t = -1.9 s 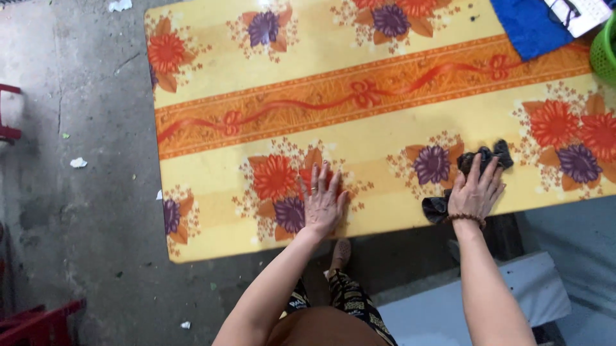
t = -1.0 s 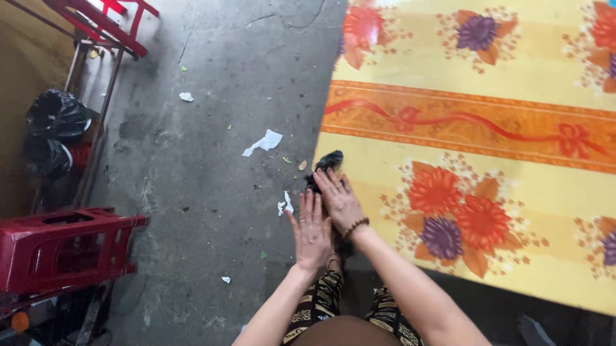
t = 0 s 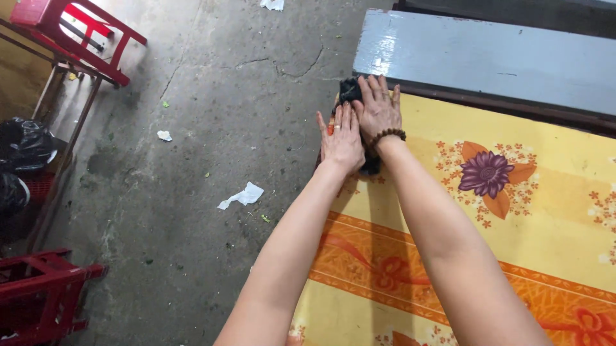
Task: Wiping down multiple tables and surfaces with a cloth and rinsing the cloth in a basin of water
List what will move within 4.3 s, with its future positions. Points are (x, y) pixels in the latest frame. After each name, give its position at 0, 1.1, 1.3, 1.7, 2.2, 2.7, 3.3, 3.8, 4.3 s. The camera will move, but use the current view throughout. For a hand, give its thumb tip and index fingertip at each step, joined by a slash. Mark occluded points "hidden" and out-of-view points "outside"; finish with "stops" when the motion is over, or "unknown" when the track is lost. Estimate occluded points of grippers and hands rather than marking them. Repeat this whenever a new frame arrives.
dark patterned cloth: (357, 115) outside outside outside (473, 310) (440, 211) (421, 125) (328, 166) (265, 344)
left hand: (358, 149)/(353, 112) outside/(300, 328) outside outside outside (367, 278)/(356, 248) (376, 242)/(366, 207) (315, 246)/(292, 221) outside/(233, 345)
right hand: (351, 100)/(359, 77) outside/(286, 345) outside outside (467, 312)/(480, 283) (442, 211)/(447, 184) (421, 105)/(438, 83) (318, 167)/(315, 152) outside/(241, 345)

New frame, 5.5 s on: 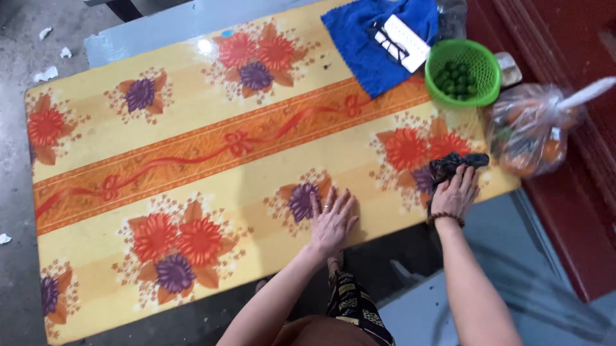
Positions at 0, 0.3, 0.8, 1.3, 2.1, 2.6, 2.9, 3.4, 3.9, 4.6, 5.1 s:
dark patterned cloth: (450, 173) (401, 134) (314, 102) (241, 56) (54, 157) (134, 165) (267, 142) (382, 178) (230, 220) (72, 273) (73, 187)
left hand: (359, 217)/(354, 197) (350, 185)/(341, 166) (293, 155)/(283, 137) (207, 126)/(196, 110) (97, 178)/(65, 178) (173, 206)/(148, 187) (271, 192)/(268, 168) (358, 225)/(366, 207) (243, 285)/(222, 246) (112, 314)/(79, 287) (107, 224)/(71, 198)
right hand: (446, 180)/(461, 162) (395, 140)/(404, 116) (311, 106)/(310, 80) (238, 61)/(236, 33) (54, 159)/(28, 153) (147, 177)/(122, 159) (269, 154)/(262, 132) (375, 191)/(385, 171) (233, 244)/(225, 222) (80, 291)/(59, 278) (70, 200)/(54, 183)

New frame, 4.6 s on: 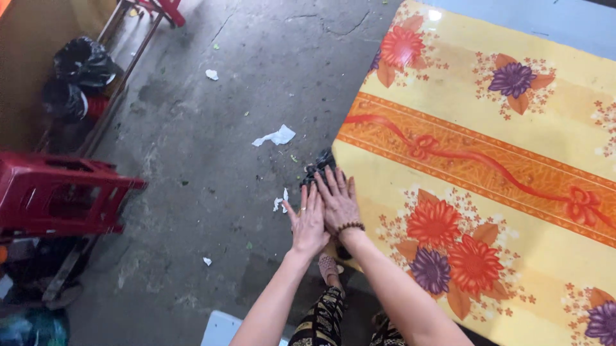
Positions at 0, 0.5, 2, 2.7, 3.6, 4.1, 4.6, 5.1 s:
dark patterned cloth: (322, 178) (362, 104) (382, 205) (266, 91) outside outside outside outside
left hand: (323, 233)/(320, 194) (354, 152)/(350, 112) (345, 199)/(366, 176) (265, 103)/(269, 94) outside outside outside outside
right hand: (316, 196)/(313, 175) (350, 113)/(352, 91) (380, 201)/(398, 195) (265, 89)/(263, 86) outside outside outside outside

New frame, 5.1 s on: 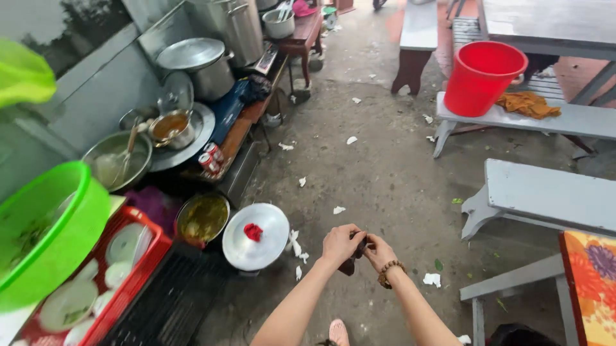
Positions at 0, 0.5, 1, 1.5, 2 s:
dark patterned cloth: (354, 252) (366, 148) (351, 63) (362, 25) outside
left hand: (363, 233)/(362, 235) (368, 106)/(366, 113) (351, 29)/(351, 35) outside outside
right hand: (363, 248)/(361, 236) (370, 149)/(368, 147) (362, 75)/(361, 77) (370, 42)/(370, 44) (352, 3)/(351, 3)

